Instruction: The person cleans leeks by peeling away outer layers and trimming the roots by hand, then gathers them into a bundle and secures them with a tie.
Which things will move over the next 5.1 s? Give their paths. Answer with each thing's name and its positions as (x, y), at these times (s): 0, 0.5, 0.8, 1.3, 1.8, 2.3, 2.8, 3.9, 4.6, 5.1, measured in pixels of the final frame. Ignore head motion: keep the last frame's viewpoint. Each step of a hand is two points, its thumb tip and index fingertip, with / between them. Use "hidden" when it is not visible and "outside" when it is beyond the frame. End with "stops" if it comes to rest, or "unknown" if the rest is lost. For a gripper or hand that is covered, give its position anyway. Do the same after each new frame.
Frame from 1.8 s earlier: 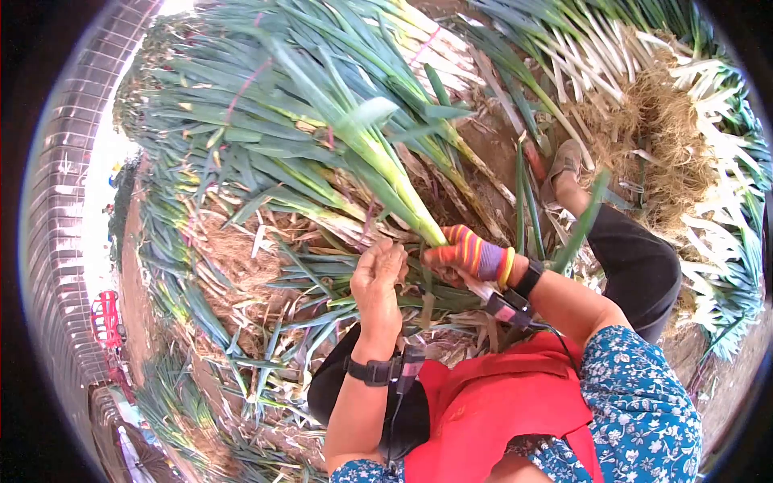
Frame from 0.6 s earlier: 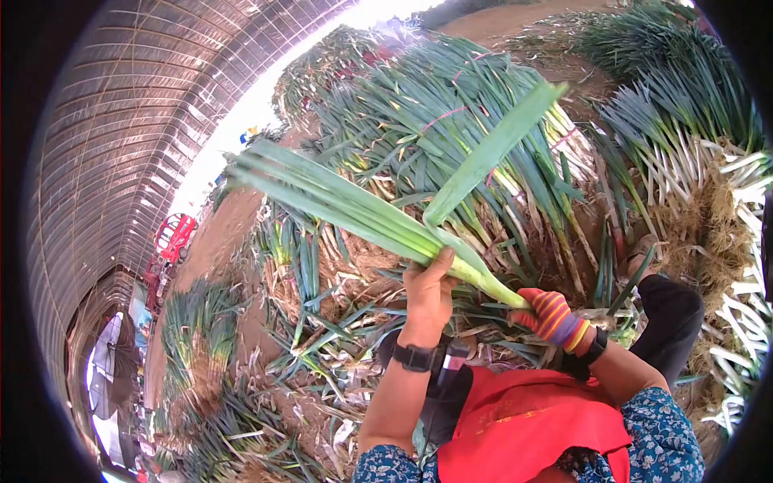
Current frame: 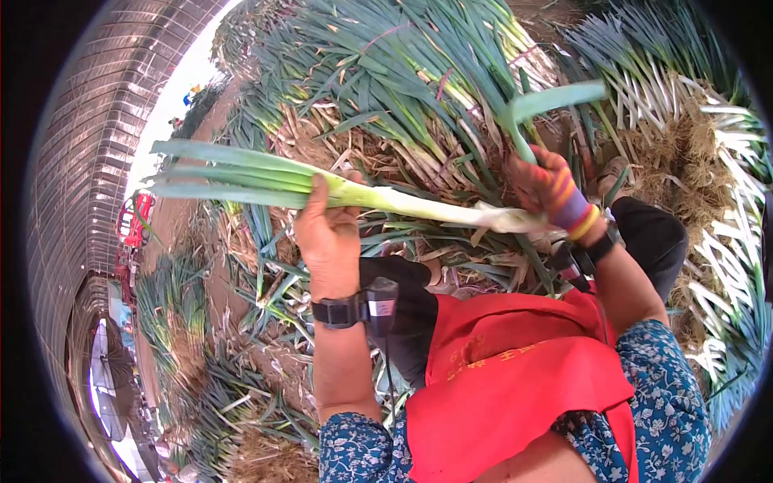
leek with long white stalk: (353, 194) (374, 193) (395, 205) (330, 223) (309, 228) (307, 221) (287, 216) (351, 189) (351, 198) (350, 200)
left hand: (315, 179)/(322, 173) (343, 177)/(348, 166) (352, 184)/(381, 176) (254, 206)/(294, 199) (249, 216)/(267, 207) (293, 199)/(313, 215) (284, 192)/(302, 214) (373, 175)/(395, 202) (382, 185)/(398, 208) (375, 185)/(394, 210)
right hand: (521, 163)/(517, 167) (466, 227)/(471, 178) (433, 228)/(426, 208) (562, 230)/(565, 231) (493, 248)/(462, 196) (509, 255)/(504, 248) (563, 237)/(566, 224) (452, 234)/(449, 223) (463, 235)/(459, 230) (456, 243)/(451, 230)

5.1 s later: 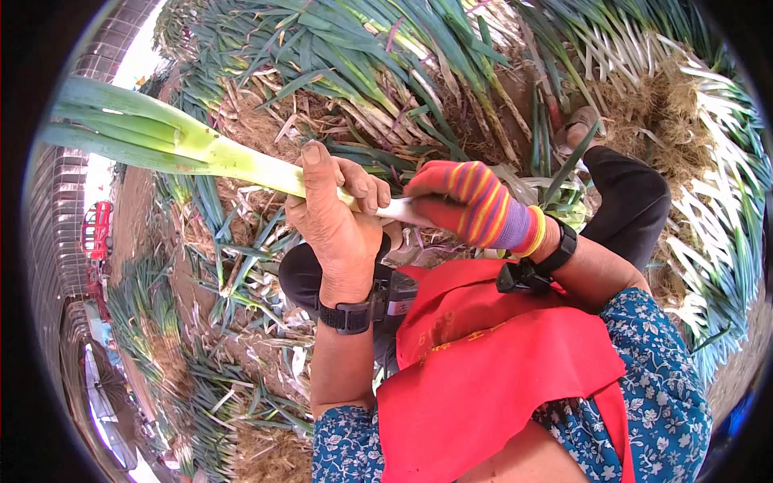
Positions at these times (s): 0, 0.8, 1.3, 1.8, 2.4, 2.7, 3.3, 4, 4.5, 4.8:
leek with long white stalk: (275, 174) (273, 126) outside (732, 134) hidden hidden hidden hidden hidden hidden
leek with blemished stalk: (493, 82) (493, 82) (493, 82) (493, 82) (480, 74) (468, 55) (377, 103) (331, 117) (374, 89) (393, 77)
left hand: (303, 150)/(333, 178) (287, 85)/(304, 125) (457, 7)/(460, 40) (539, 57)/(532, 58) (447, 96)/(450, 102) (449, 87)/(451, 94) (370, 91)/(367, 80) (320, 114)/(316, 103) (416, 120)/(417, 117) (411, 119)/(409, 112)
right hand: (418, 211)/(409, 196) (508, 206)/(500, 180) (550, 182)/(552, 142) (679, 118)/(679, 123) (498, 119)/(508, 111) (486, 99)/(481, 108) (395, 123)/(393, 106) (505, 163)/(501, 136) (445, 152)/(453, 133) (474, 151)/(479, 129)

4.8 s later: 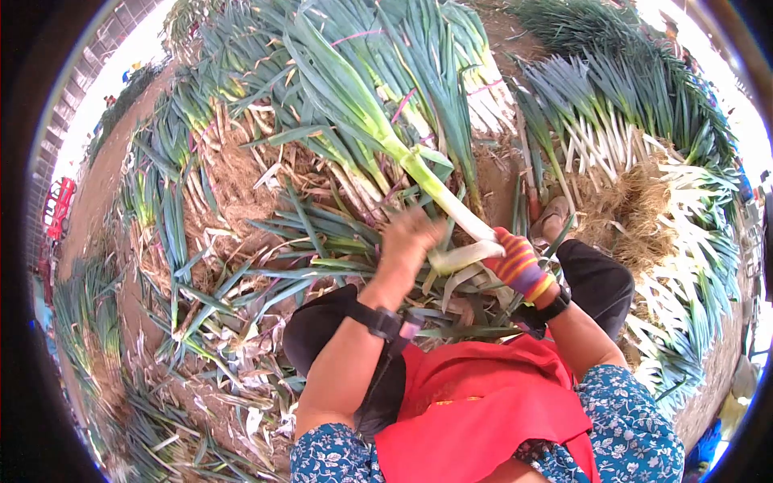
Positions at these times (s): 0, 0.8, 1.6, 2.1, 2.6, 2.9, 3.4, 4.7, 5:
leek with blemished stalk: (417, 169) (399, 235) (384, 237) (349, 229) (332, 244) (374, 263) (393, 278) (365, 247) (355, 231)
left hand: (441, 229)/(434, 216) (408, 228)/(416, 221) (340, 198)/(389, 189) (312, 197)/(334, 201) (286, 220)/(318, 214) (358, 237)/(378, 239) (436, 268)/(432, 263) (436, 300)/(434, 267) (446, 305)/(459, 289)
right hand: (480, 257)/(488, 237) (414, 213)/(415, 186) (419, 275)/(420, 245) (432, 326)/(433, 308) (486, 313)/(482, 294) (435, 296)/(429, 256) (448, 339)/(449, 312) (482, 323)/(484, 304) (486, 317)/(489, 295)

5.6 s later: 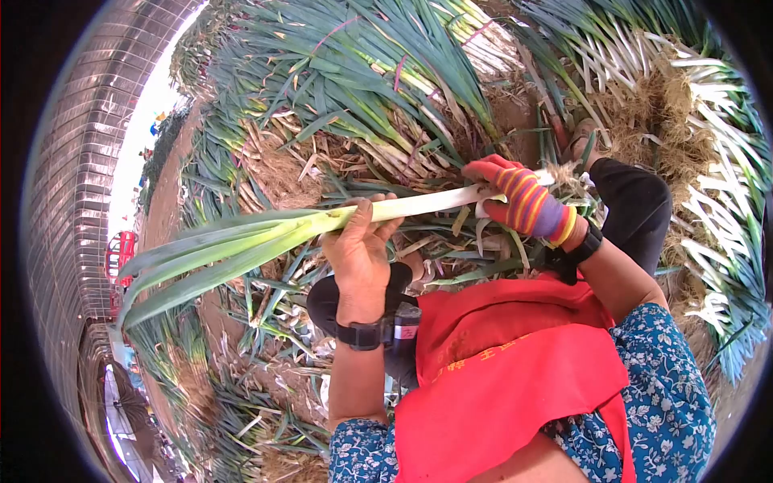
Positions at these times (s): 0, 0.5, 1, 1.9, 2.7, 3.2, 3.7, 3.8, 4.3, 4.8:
leek with blemished stalk: (350, 216) (380, 233) (371, 236) (319, 258) (309, 271) (289, 282) (299, 279) (299, 274) (331, 257) (334, 265)
left hand: (365, 204)/(365, 198) (402, 218)/(398, 215) (392, 230)/(386, 219) (315, 253)/(316, 244) (298, 269)/(299, 260) (349, 270)/(348, 252) (363, 266)/(361, 252) (361, 260)/(360, 249) (359, 236)/(366, 232) (372, 248)/(375, 245)
right hand: (488, 206)/(474, 180) (429, 193)/(442, 183) (437, 226)/(434, 209) (472, 219)/(456, 174) (562, 177)/(559, 161) (441, 247)/(426, 223) (449, 258)/(450, 245) (454, 270)/(458, 257) (429, 247)/(404, 217) (541, 226)/(541, 221)

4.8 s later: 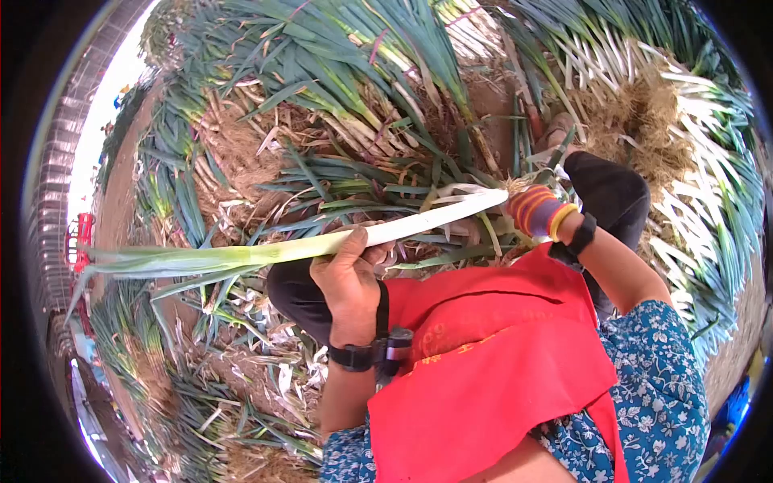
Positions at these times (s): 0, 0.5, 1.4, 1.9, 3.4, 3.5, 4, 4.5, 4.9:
leek with blemished stalk: (302, 248) (291, 257) (295, 276) (271, 281) (325, 267) (314, 259) (406, 95) (720, 123) hidden
left hand: (347, 228)/(350, 225) (345, 246)/(334, 226) (361, 256)/(337, 239) (320, 257)/(301, 244) (387, 243)/(372, 232) (380, 245)/(363, 231) (445, 72)/(456, 73) (471, 65)/(476, 68) (410, 93)/(415, 97)
right hand: (520, 214)/(520, 209) (475, 192)/(467, 149) (436, 223)/(414, 187) (535, 200)/(535, 196) (449, 152)/(446, 128) (466, 153)/(467, 124) (508, 238)/(506, 223) (674, 121)/(671, 122) (483, 139)/(491, 132)

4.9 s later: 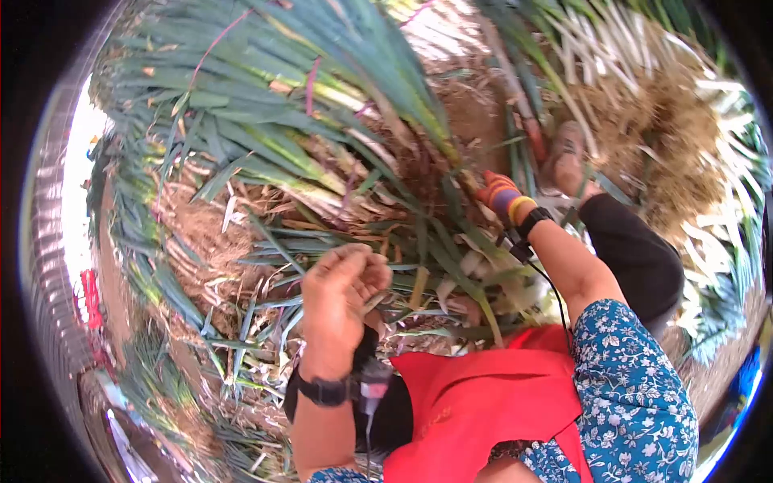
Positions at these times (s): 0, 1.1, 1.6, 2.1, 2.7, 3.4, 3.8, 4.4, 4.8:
leek with yellowed, dirty stalk: (444, 147) (305, 345) (262, 345) (176, 403) (243, 361) stops
thick leek with broad leaves: hidden (401, 123) (401, 123) (401, 123) (386, 141) (273, 402) (248, 464) (316, 481) (261, 442)
left hand: (358, 255)/(368, 250) (292, 356)/(286, 321) (240, 381)/(233, 362) (215, 392)/(217, 379) (368, 278)/(375, 267) (283, 387)/(266, 356) (426, 398)/(413, 375) (328, 477)/(271, 446) (250, 456)/(224, 438)
right hand: (474, 192)/(483, 176) (385, 404)/(362, 363) (424, 384)/(421, 363) (350, 251)/(356, 226) (409, 221)/(413, 203) (398, 410)/(393, 378) (417, 456)/(399, 405) outside/(336, 467) (504, 400)/(494, 380)

